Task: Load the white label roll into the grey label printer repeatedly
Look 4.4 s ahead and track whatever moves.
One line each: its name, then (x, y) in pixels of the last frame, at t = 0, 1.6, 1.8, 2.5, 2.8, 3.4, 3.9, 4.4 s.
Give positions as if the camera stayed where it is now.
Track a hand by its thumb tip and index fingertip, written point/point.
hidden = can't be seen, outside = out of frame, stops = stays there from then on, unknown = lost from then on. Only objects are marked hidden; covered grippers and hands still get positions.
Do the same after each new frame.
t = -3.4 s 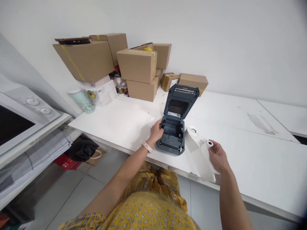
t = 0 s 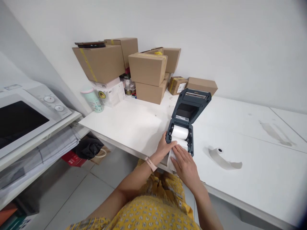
grey label printer: (184, 125) (181, 136) stops
right hand: (173, 158)/(171, 147) (190, 146)/(194, 138) (188, 145)/(183, 142) (188, 144)/(184, 141) (190, 146)/(194, 135) (193, 152)/(188, 141) (185, 144)/(182, 142) (189, 156)/(195, 144)

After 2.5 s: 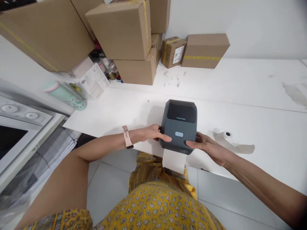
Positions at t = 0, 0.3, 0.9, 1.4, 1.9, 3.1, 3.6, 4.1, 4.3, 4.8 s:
grey label printer: (179, 127) (178, 130) (178, 133) (178, 128) (178, 130) (182, 112) (181, 109) (181, 112) stops
large white label roll: (177, 121) (177, 121) (177, 121) (177, 121) (177, 121) (177, 121) (176, 120) (207, 129) (218, 122) (206, 126)
left hand: (171, 139)/(173, 135) (168, 152)/(167, 143) (179, 166)/(177, 166) (153, 151)/(155, 151) (163, 147)/(158, 133) (166, 124)/(165, 112) (165, 124)/(164, 121) stops
right hand: (186, 140)/(183, 133) (189, 144)/(194, 128) (193, 151)/(187, 137) (182, 142)/(178, 138) (189, 154)/(196, 139) (207, 69)/(227, 42) (173, 126)/(170, 111) (206, 136)/(196, 113) (215, 126)/(215, 109) (221, 121)/(218, 113)

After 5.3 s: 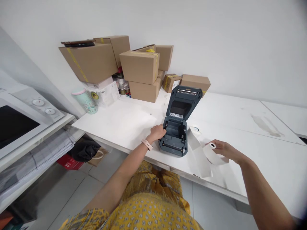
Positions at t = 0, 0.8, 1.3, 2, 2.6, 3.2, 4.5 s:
small white label roll: (211, 148) (175, 131) (175, 131) (173, 135) (172, 133) stops
left hand: (163, 130)/(163, 130) (164, 131)/(163, 129) (166, 131)/(163, 128) (167, 131)/(164, 128) (166, 131)/(164, 129) (167, 131)/(165, 128) (172, 145)/(162, 129)
right hand: (211, 149)/(211, 147) (173, 133)/(173, 131) (173, 134)/(175, 133) (178, 140)/(168, 136) (170, 149)/(166, 140) (169, 151)/(169, 143) (205, 115)/(208, 103)

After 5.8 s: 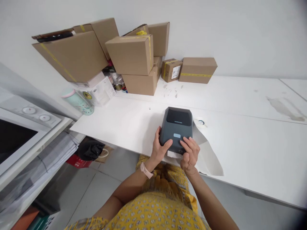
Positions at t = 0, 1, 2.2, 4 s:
grey label printer: (177, 130) (177, 133) (178, 132) (179, 118)
small white label roll: (174, 130) (174, 130) (174, 130) (218, 141)
left hand: (171, 139)/(160, 127) (176, 154)/(176, 162) (161, 126)/(163, 116) (163, 128)/(162, 113)
right hand: (186, 154)/(181, 142) (194, 151)/(184, 140) (198, 137)/(201, 120) (211, 143)/(216, 136)

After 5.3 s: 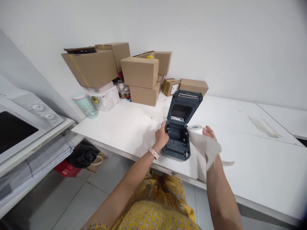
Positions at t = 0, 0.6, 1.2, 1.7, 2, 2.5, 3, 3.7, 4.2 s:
grey label printer: (178, 127) (178, 125) (179, 122) (179, 122) (178, 123) (178, 124) (180, 124) (178, 134) (177, 136)
large white label roll: (196, 133) (190, 132) (177, 126) (175, 130) (174, 131) (176, 132) (176, 132) hidden hidden
left hand: (165, 133)/(165, 120) (164, 133)/(165, 120) (166, 132)/(165, 120) (165, 133)/(164, 120) (164, 133)/(164, 120) (165, 132)/(170, 121) (186, 160)/(183, 144) (175, 169)/(179, 164) (174, 139)/(170, 131)
right hand: (199, 127)/(199, 122) (191, 133)/(189, 127) (176, 134)/(177, 122) (175, 138)/(174, 128) (172, 135)/(171, 127) (195, 92)/(190, 88) (196, 96)/(191, 89) (186, 147)/(179, 136) (180, 138)/(190, 125)

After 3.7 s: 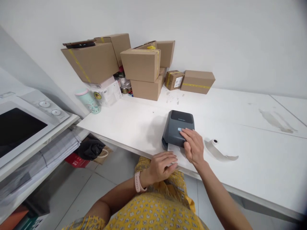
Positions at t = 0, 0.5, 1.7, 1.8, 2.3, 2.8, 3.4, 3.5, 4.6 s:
left hand: (175, 164)/(178, 159) (174, 134)/(171, 126) unknown
right hand: (186, 142)/(179, 132) (180, 134)/(192, 120) (185, 139)/(194, 134) (185, 139)/(194, 134) (182, 141)/(177, 135) (187, 149)/(190, 138) (190, 150)/(194, 138) (190, 153)/(195, 141) (200, 103)/(212, 94)

